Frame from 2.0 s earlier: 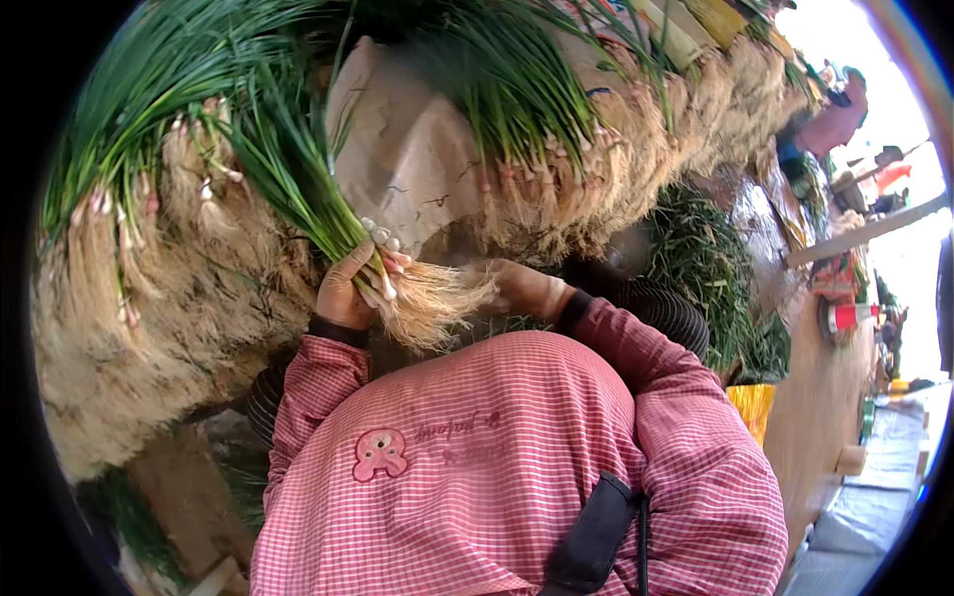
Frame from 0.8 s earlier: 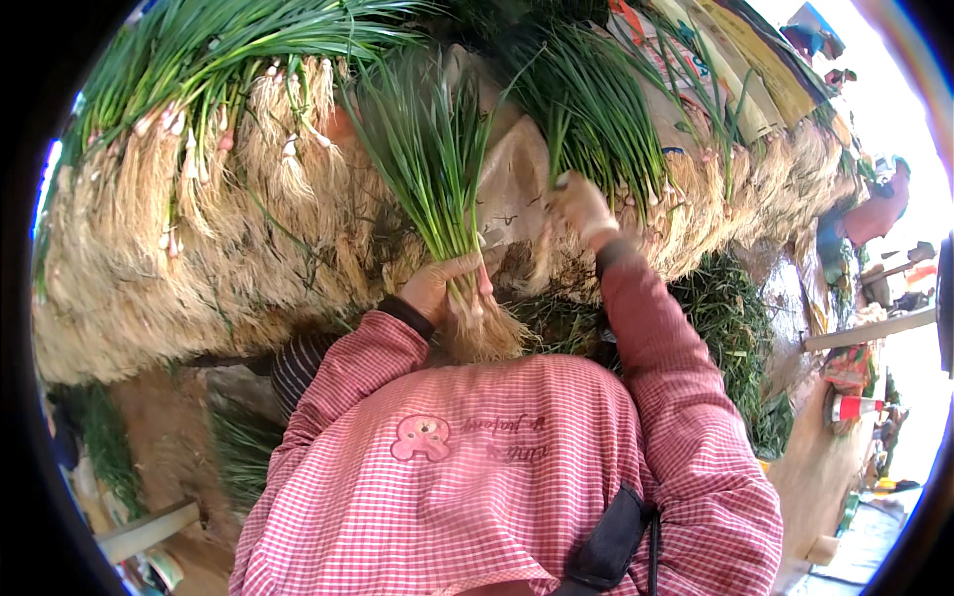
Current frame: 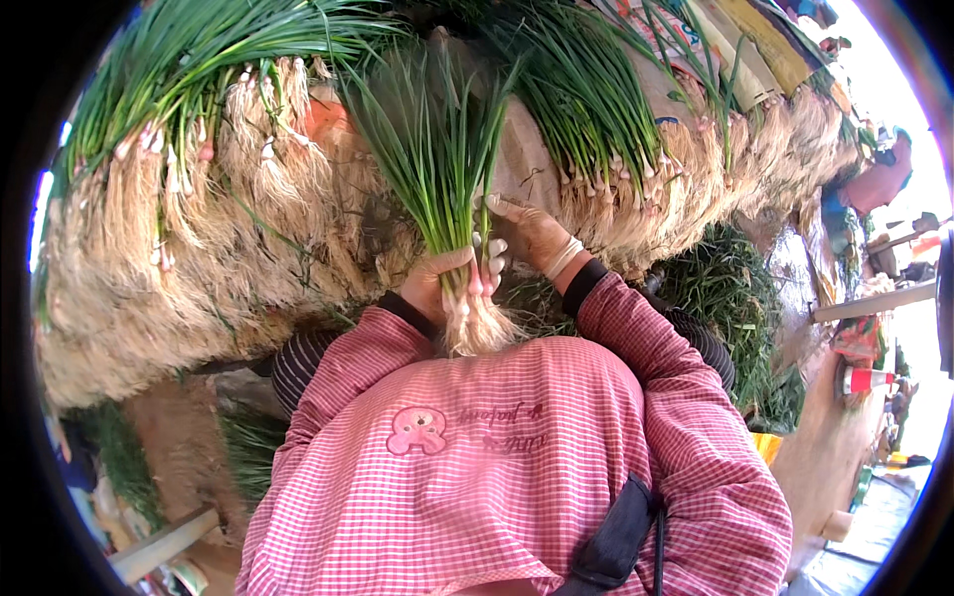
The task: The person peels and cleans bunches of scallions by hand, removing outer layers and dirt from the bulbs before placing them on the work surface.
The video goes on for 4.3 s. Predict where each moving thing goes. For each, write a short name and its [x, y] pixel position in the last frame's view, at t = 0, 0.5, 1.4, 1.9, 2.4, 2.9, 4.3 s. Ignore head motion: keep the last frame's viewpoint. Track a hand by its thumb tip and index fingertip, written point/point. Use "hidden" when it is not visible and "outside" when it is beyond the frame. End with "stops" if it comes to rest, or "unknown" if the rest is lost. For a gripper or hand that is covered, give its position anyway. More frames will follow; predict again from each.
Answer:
bunch of scallions: [447, 209] [460, 215] [450, 222] [425, 198] [447, 192] [435, 204] [449, 211]
single scallion: [489, 164] [498, 185] hidden hidden hidden hidden hidden
left hand: [471, 238]/[490, 239] [484, 250]/[493, 259] [447, 245]/[493, 228] [461, 233]/[477, 233] [476, 224]/[492, 229] [441, 233]/[489, 199] [474, 251]/[486, 266]
right hand: [494, 201]/[478, 213] [510, 216]/[501, 226] [596, 278]/[585, 270] [527, 306]/[503, 303] [554, 317]/[545, 307] [586, 190]/[590, 172] [513, 215]/[502, 216]

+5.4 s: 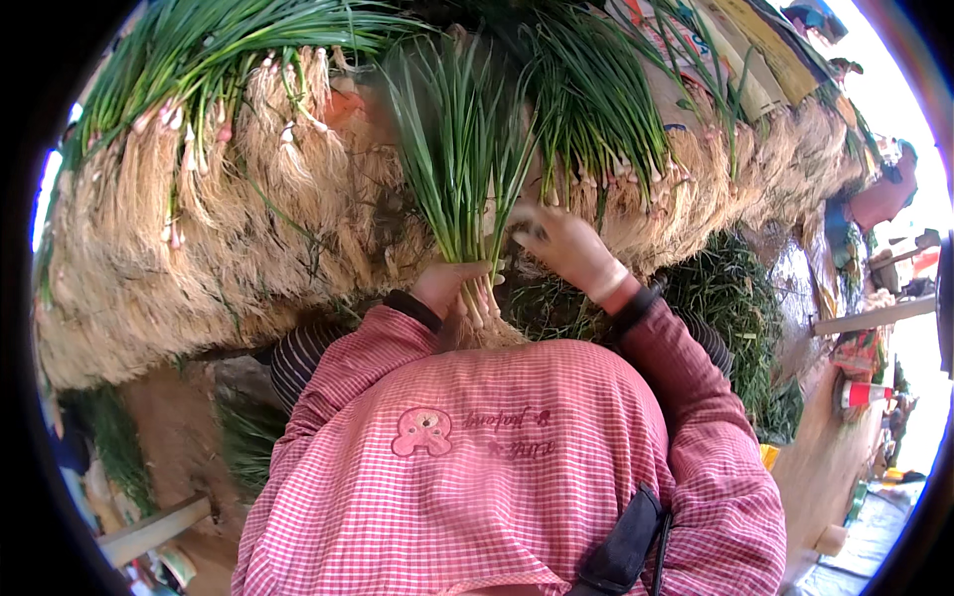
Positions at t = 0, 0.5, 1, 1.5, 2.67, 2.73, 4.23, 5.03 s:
bunch of scallions: [461, 216] [460, 219] [461, 209] [421, 196] [417, 193] [416, 193] [412, 209] [460, 201]
single scallion: hidden hidden hidden [551, 163] [525, 162] [500, 172] hidden hidden
left hand: [486, 264]/[494, 268] [480, 270]/[485, 260] [474, 262]/[501, 253] [449, 233]/[462, 213] [433, 238]/[455, 218] [434, 237]/[461, 221] [400, 243]/[449, 218] [480, 241]/[497, 234]
right hand: [523, 247]/[526, 222] [534, 188]/[538, 189] [563, 269]/[559, 252] [526, 209]/[542, 206] [522, 231]/[524, 228] [506, 255]/[504, 247] [538, 230]/[538, 229] [508, 272]/[512, 265]

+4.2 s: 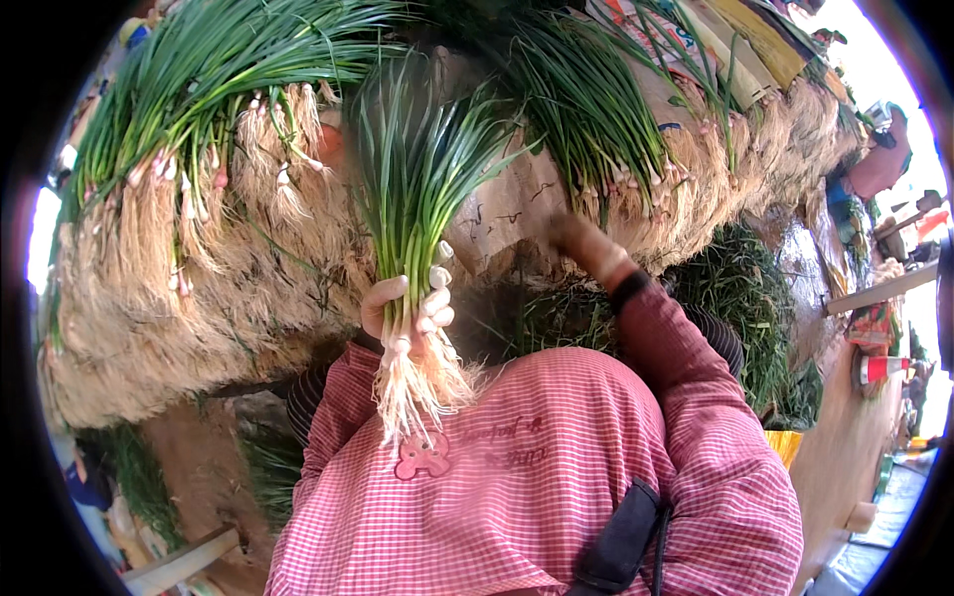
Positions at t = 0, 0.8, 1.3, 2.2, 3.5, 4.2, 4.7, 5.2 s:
bunch of scallions: [407, 246] [454, 228] [461, 232] [470, 226] [402, 208] [417, 214] [440, 234] [448, 240]
single scallion: hidden hidden hidden hidden hidden [532, 151] [489, 199] [490, 203]
left hand: [399, 281]/[445, 250] [479, 265]/[495, 255] [488, 287]/[498, 307] [500, 298]/[503, 285] [444, 258]/[456, 246] [444, 250]/[467, 254] [464, 269]/[486, 281] [480, 279]/[499, 285]
right hand: [537, 244]/[537, 242] [511, 292]/[514, 284] [523, 263]/[518, 255] [512, 146]/[502, 132] [548, 174]/[548, 158] [548, 192]/[552, 184] [501, 253]/[508, 231] [498, 221]/[498, 219]

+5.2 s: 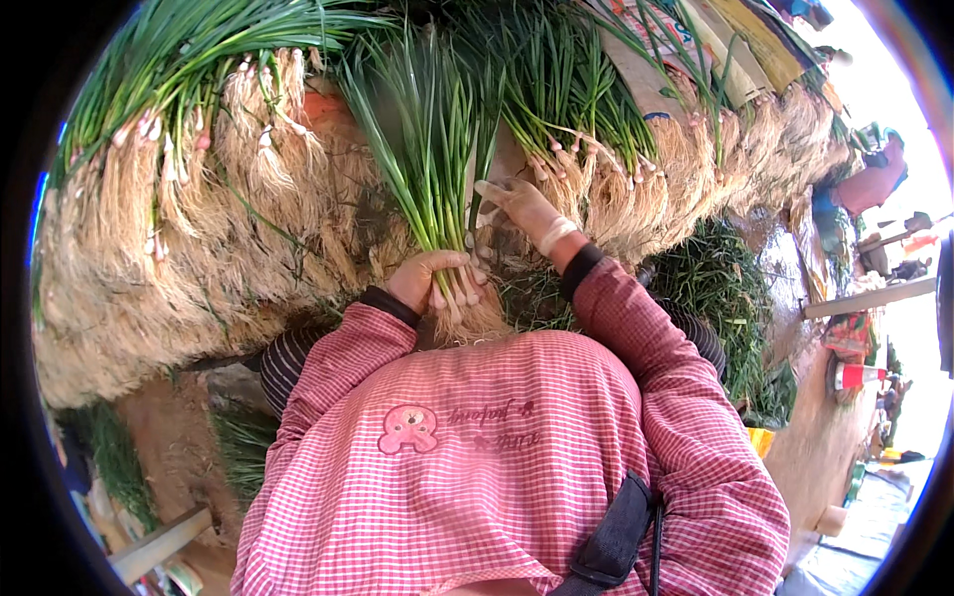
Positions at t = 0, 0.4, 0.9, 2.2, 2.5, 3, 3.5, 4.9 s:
bunch of scallions: [434, 209] [438, 207] [429, 202] [413, 196] [420, 202] [422, 201] [425, 200] [439, 199]
left hand: [463, 251]/[482, 259] [460, 254]/[475, 256] [452, 244]/[483, 229] [427, 228]/[445, 243] [438, 242]/[456, 254] [440, 241]/[457, 254] [444, 241]/[466, 242] [439, 240]/[480, 225]
right hand: [486, 196]/[486, 194] [495, 202]/[491, 205] [536, 263]/[534, 261] [490, 226]/[483, 228] [485, 204]/[504, 204] [495, 187]/[498, 186] [500, 184]/[501, 181] [561, 240]/[553, 236]

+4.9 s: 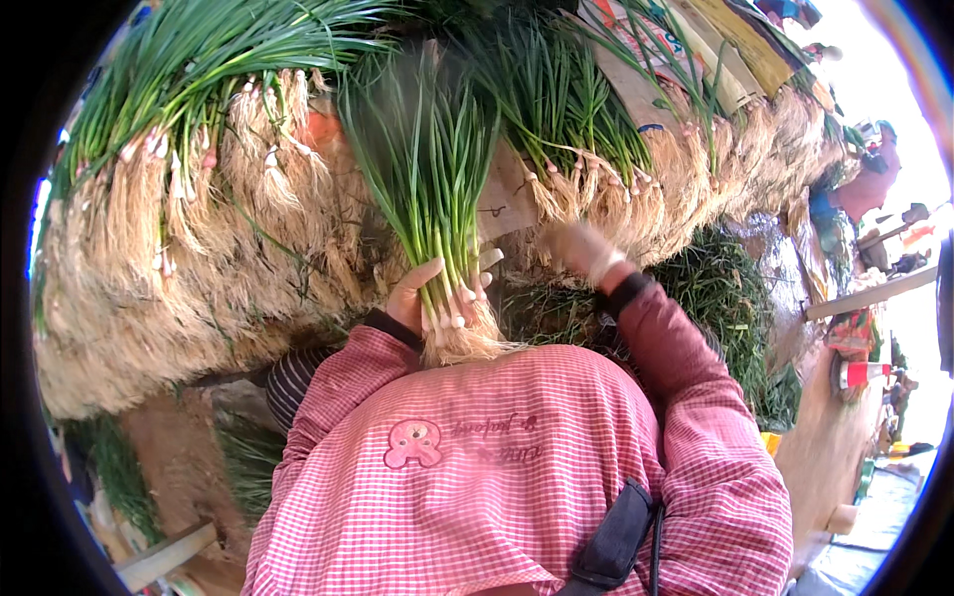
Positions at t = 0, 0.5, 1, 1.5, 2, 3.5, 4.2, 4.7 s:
bunch of scallions: [435, 221] [380, 211] [383, 202] [402, 218] [409, 222] [415, 220] [431, 230] [435, 232]
single scallion: hidden [530, 136] [444, 181] [456, 180] [449, 199] hidden hidden hidden
left hand: [438, 259]/[476, 243] [416, 253]/[424, 232] [400, 242]/[425, 220] [418, 253]/[447, 235] [424, 261]/[452, 250] [431, 255]/[459, 257] [423, 264]/[468, 240] [426, 263]/[471, 230]
right hand: [555, 254]/[548, 250] [538, 156]/[549, 157] [461, 254]/[469, 248] [450, 222]/[435, 210] [459, 182]/[452, 185] [487, 234]/[486, 253] [491, 281]/[476, 277] [531, 279]/[525, 266]

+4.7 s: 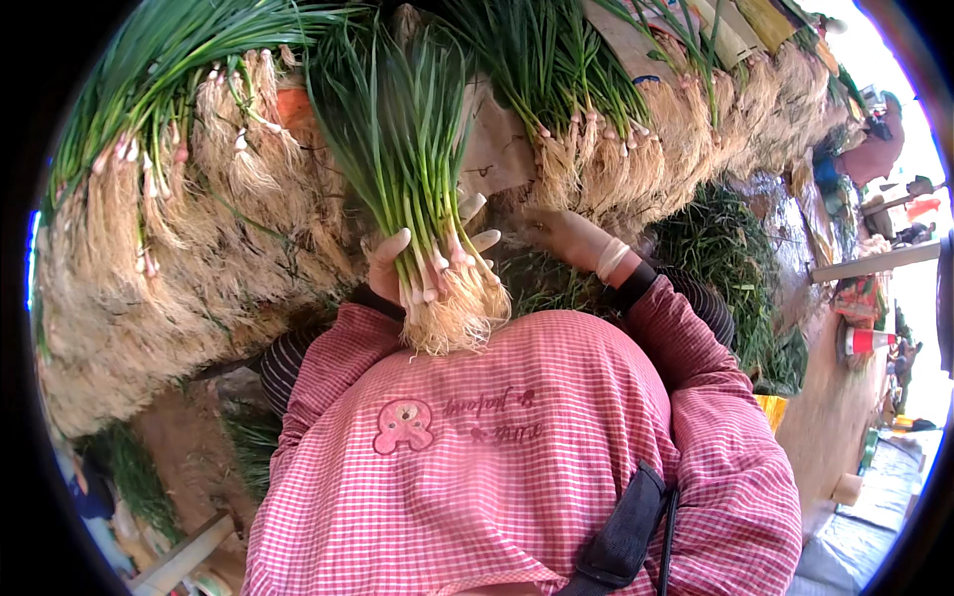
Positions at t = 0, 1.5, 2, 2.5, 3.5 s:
bunch of scallions: [417, 197] [395, 182] [405, 185] [398, 186] [371, 180]
left hand: [407, 231]/[457, 191] [400, 214]/[431, 214] [426, 223]/[451, 224] [405, 227]/[445, 224] [396, 210]/[426, 199]
right hand: [526, 241]/[521, 227] [481, 237]/[478, 234] [456, 200]/[444, 204] [471, 141]/[466, 125] [478, 184]/[481, 178]

